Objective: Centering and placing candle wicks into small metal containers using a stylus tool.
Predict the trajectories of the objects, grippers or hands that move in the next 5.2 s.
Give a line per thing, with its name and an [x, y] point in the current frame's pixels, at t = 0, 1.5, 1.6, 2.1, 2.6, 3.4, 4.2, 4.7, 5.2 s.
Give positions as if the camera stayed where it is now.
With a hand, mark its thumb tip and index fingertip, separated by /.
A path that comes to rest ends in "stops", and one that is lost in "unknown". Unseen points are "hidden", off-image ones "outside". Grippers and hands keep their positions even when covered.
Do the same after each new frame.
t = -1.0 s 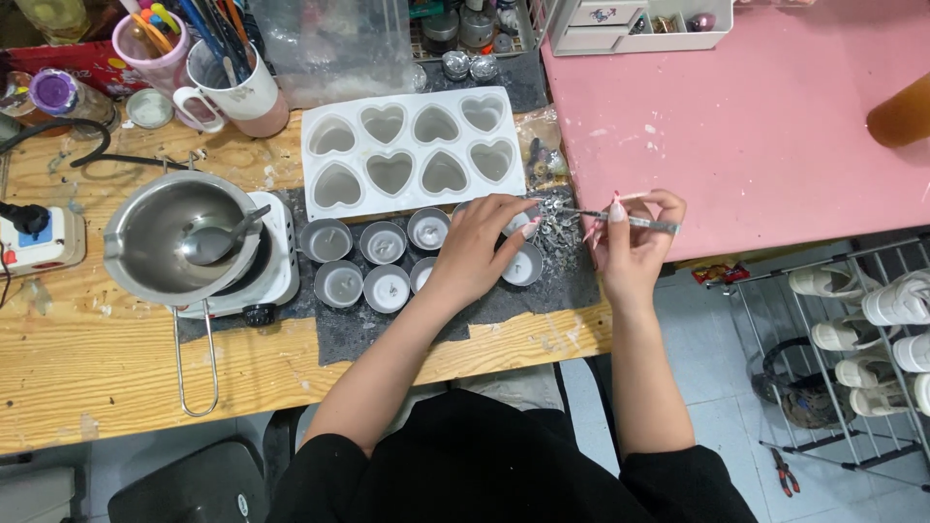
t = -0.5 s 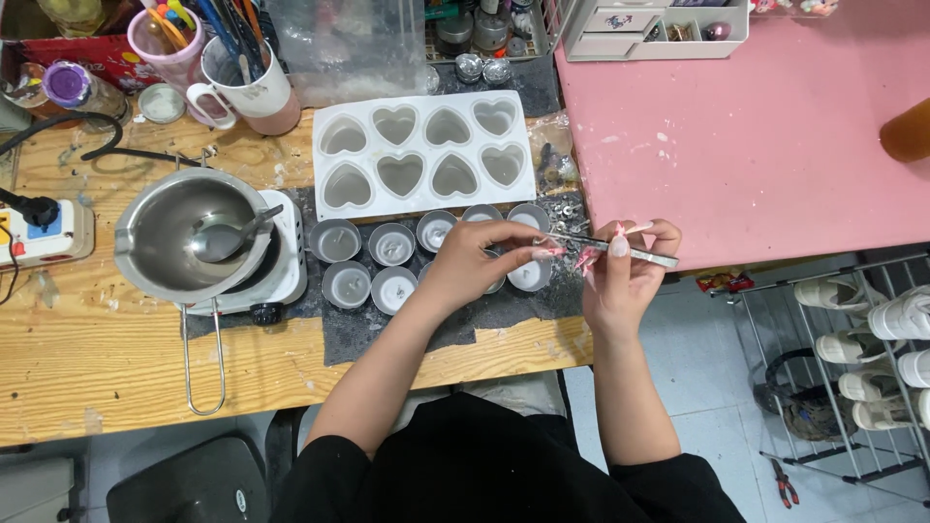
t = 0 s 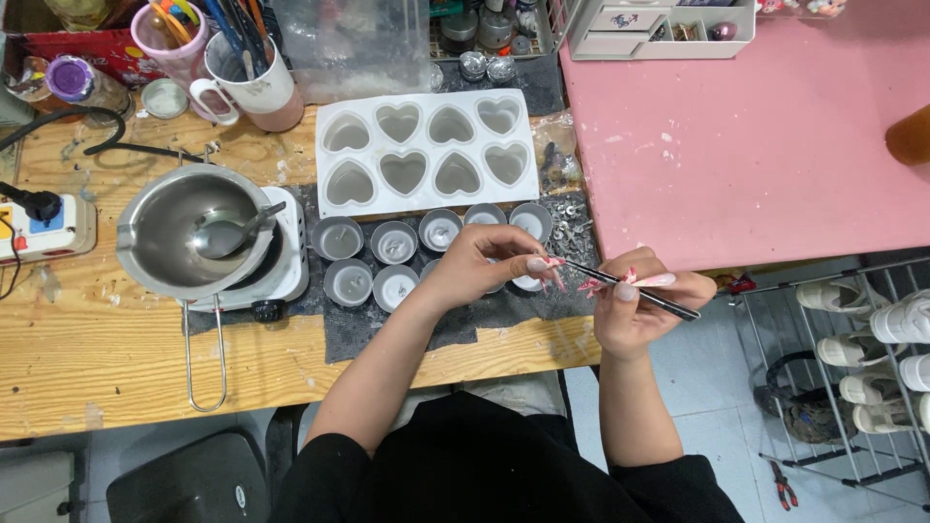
metal tweezer-like stylus tool: [626, 288] [625, 278] [638, 261] [548, 156] [538, 154] stops
small candle wick with metal base: [551, 260] [545, 245] [565, 232] [506, 168] stops
left hand: [539, 263]/[547, 262] [529, 239]/[544, 233] [512, 210]/[536, 200] [488, 219]/[486, 198] [505, 220]/[492, 198] stops
right hand: [623, 276]/[666, 278] [617, 264]/[665, 263] [613, 248]/[658, 243] [539, 152]/[553, 137] [530, 153]/[539, 137] stops

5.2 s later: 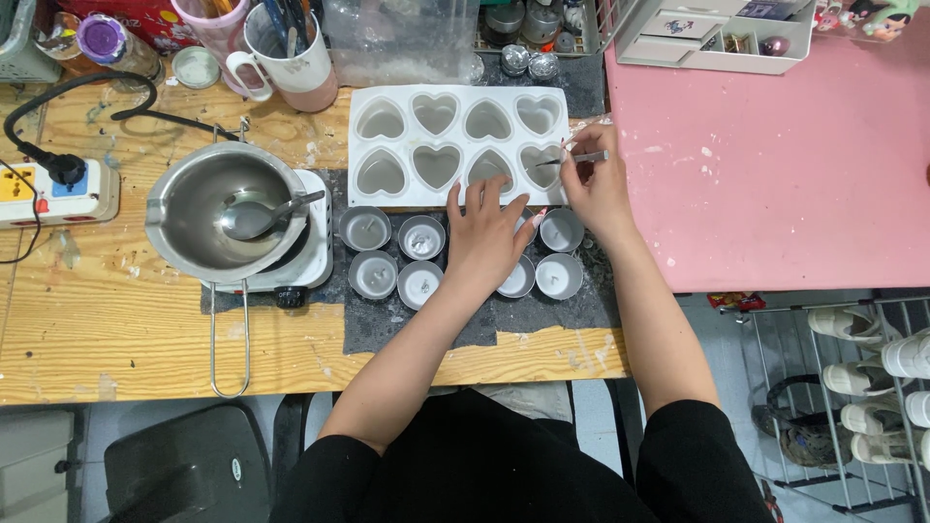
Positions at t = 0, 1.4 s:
metal tweezer-like stylus tool: [574, 158] [649, 220]
left hand: [534, 225]/[521, 200] [561, 251]/[561, 218]
right hand: [564, 156]/[580, 139] [630, 210]/[655, 199]

